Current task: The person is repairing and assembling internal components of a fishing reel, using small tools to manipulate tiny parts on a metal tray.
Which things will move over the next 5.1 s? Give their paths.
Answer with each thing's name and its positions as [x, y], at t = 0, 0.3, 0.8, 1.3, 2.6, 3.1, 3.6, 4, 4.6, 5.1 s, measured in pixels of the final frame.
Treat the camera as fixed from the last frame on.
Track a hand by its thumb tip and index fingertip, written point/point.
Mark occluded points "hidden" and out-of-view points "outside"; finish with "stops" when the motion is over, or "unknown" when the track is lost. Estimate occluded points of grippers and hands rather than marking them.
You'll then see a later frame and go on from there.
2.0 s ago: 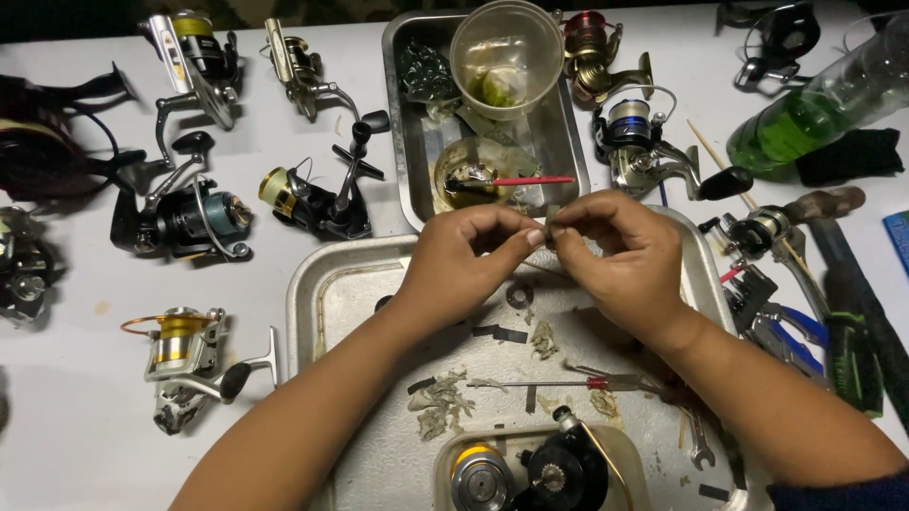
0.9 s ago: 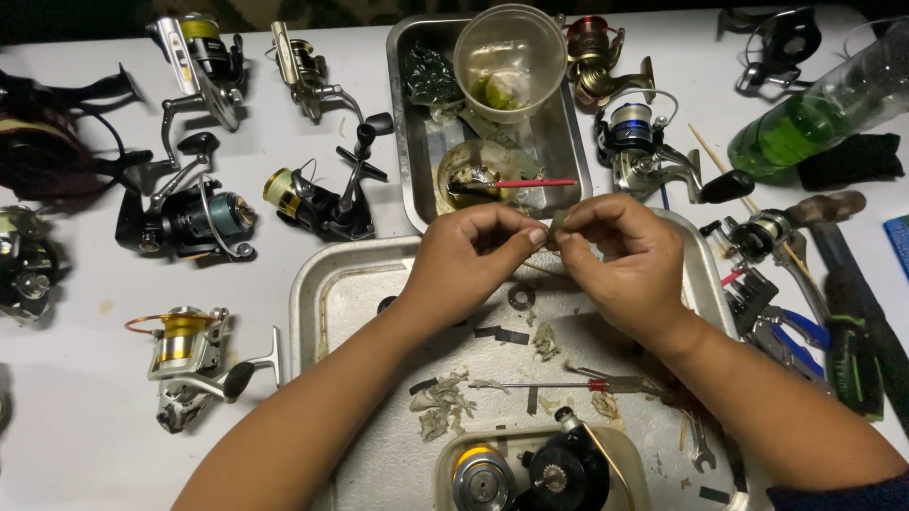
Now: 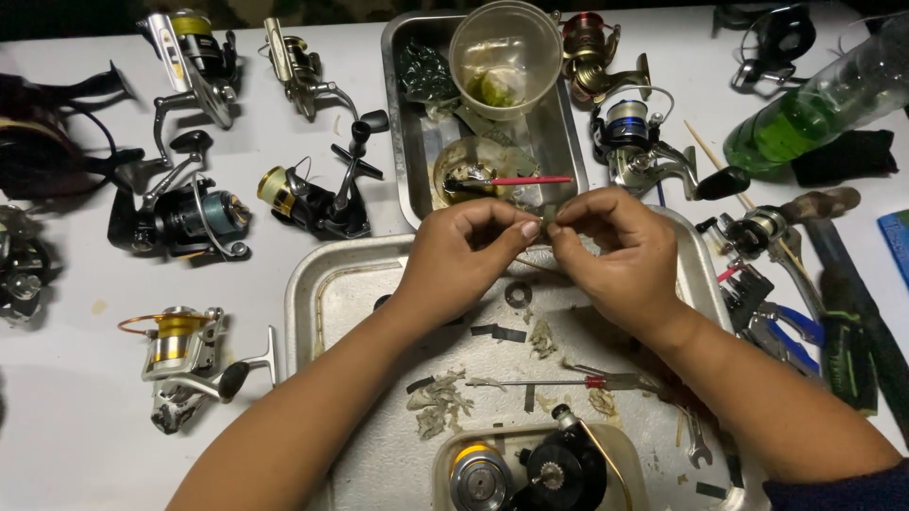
right hand: [558, 226]/[562, 219] [553, 233]/[560, 227] [551, 235]/[560, 228] [554, 228]/[563, 223] [551, 231]/[559, 228] [553, 231]/[561, 227] [546, 235]/[554, 231] [551, 231]/[563, 229] [544, 243]/[554, 238] [549, 224]/[567, 224]

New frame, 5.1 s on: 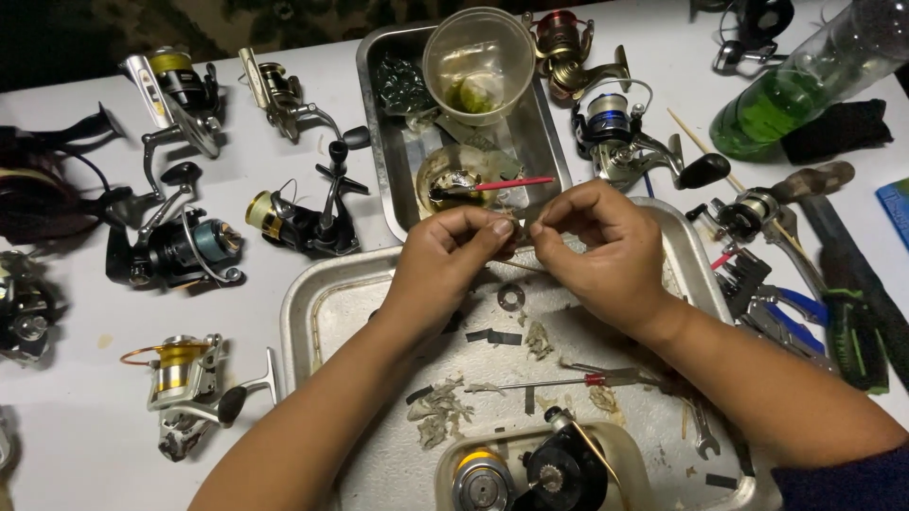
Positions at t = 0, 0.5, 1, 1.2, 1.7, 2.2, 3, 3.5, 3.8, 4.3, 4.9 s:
left hand: [508, 223]/[515, 220] [513, 228]/[519, 220] [517, 233]/[523, 218] [518, 233]/[525, 218] [517, 231]/[520, 210] [520, 238]/[514, 209] [514, 239]/[488, 181] [510, 241]/[483, 177] [507, 235]/[476, 173] [507, 235]/[479, 175] [512, 240]/[486, 178]
right hand: [530, 225]/[548, 224] [532, 240]/[542, 234] [541, 228]/[558, 231] [538, 232]/[553, 232] [538, 227]/[556, 226] [532, 230]/[552, 228] [533, 232]/[536, 228] [528, 227]/[519, 221] [523, 232]/[515, 221] [521, 238]/[515, 222] [525, 234]/[519, 213]

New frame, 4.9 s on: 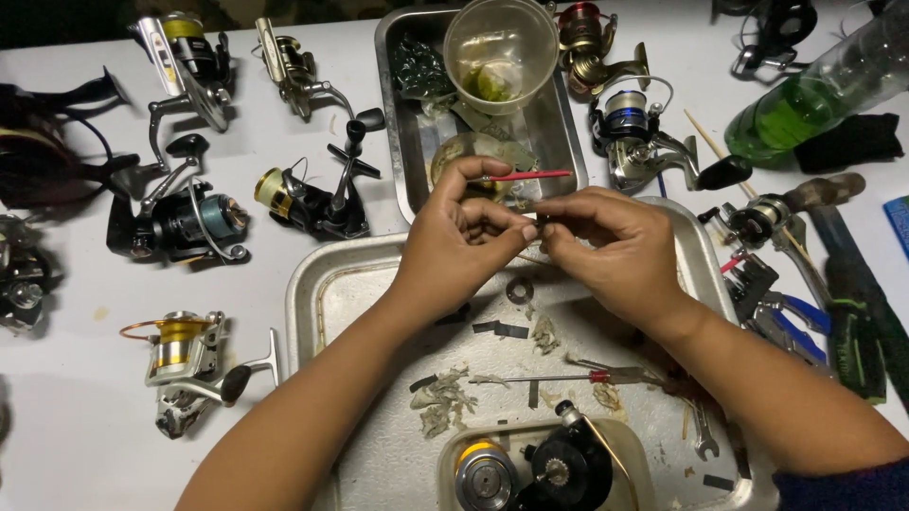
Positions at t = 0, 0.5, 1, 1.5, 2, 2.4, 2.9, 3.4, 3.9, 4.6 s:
small metal reel part: [537, 223] [537, 223] [531, 221] [530, 221] [530, 229] [534, 225] [549, 208] [543, 220] stops
left hand: [532, 232]/[508, 167] [530, 231]/[507, 167] [533, 231]/[507, 170] [531, 232]/[507, 171] [525, 234]/[506, 177] [528, 232]/[508, 176] [520, 226]/[514, 191] [524, 227]/[530, 208] stops
right hand: [545, 227]/[540, 205] [545, 227]/[538, 209] [539, 235]/[531, 211] [537, 235]/[532, 211] [537, 242]/[531, 217] [540, 230]/[534, 210] [556, 220]/[555, 187] [549, 224]/[551, 194] [546, 224]/[547, 197] [543, 226]/[543, 200]

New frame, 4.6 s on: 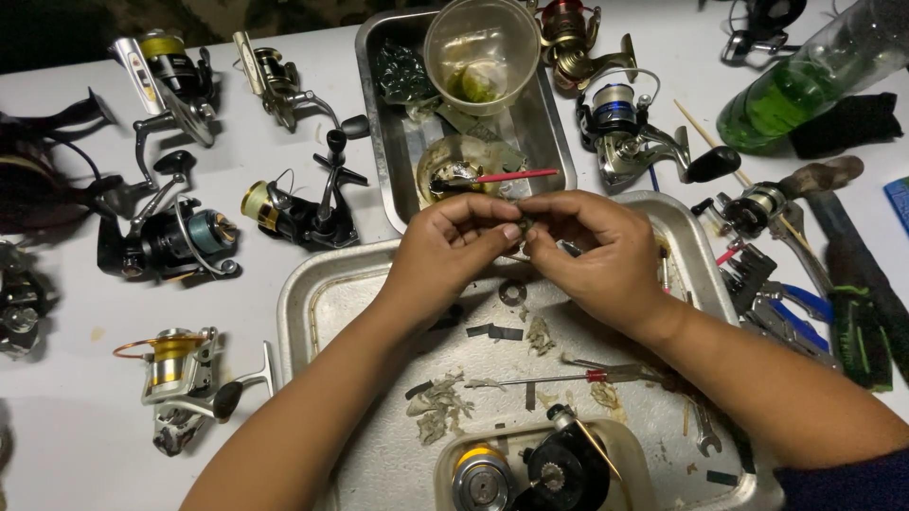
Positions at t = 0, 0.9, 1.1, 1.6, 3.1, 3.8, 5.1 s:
left hand: [518, 233]/[518, 207] [511, 238]/[494, 179] [512, 241]/[495, 179] [515, 236]/[513, 218] [509, 233]/[489, 175] [508, 234]/[485, 174] [511, 237]/[490, 180]
right hand: [527, 227]/[525, 201] [528, 227]/[531, 202] [528, 227]/[528, 202] [526, 234]/[527, 208] [527, 230]/[524, 216] [524, 227]/[518, 211] [521, 232]/[514, 220]

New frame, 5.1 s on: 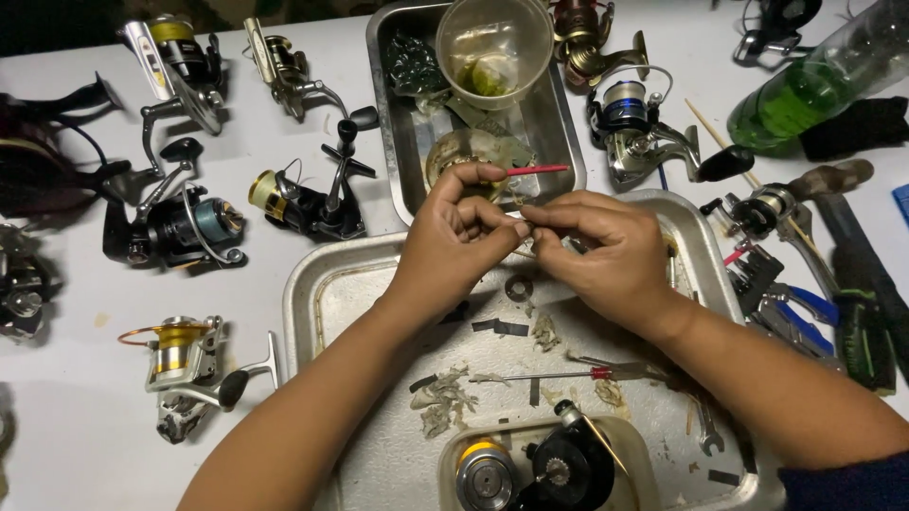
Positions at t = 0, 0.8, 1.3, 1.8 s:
left hand: [523, 232]/[503, 175] [518, 228]/[502, 165] [510, 219]/[509, 181] [518, 221]/[522, 198]
right hand: [533, 228]/[527, 215] [551, 210]/[541, 196] [548, 225]/[548, 214] [547, 227]/[545, 225]

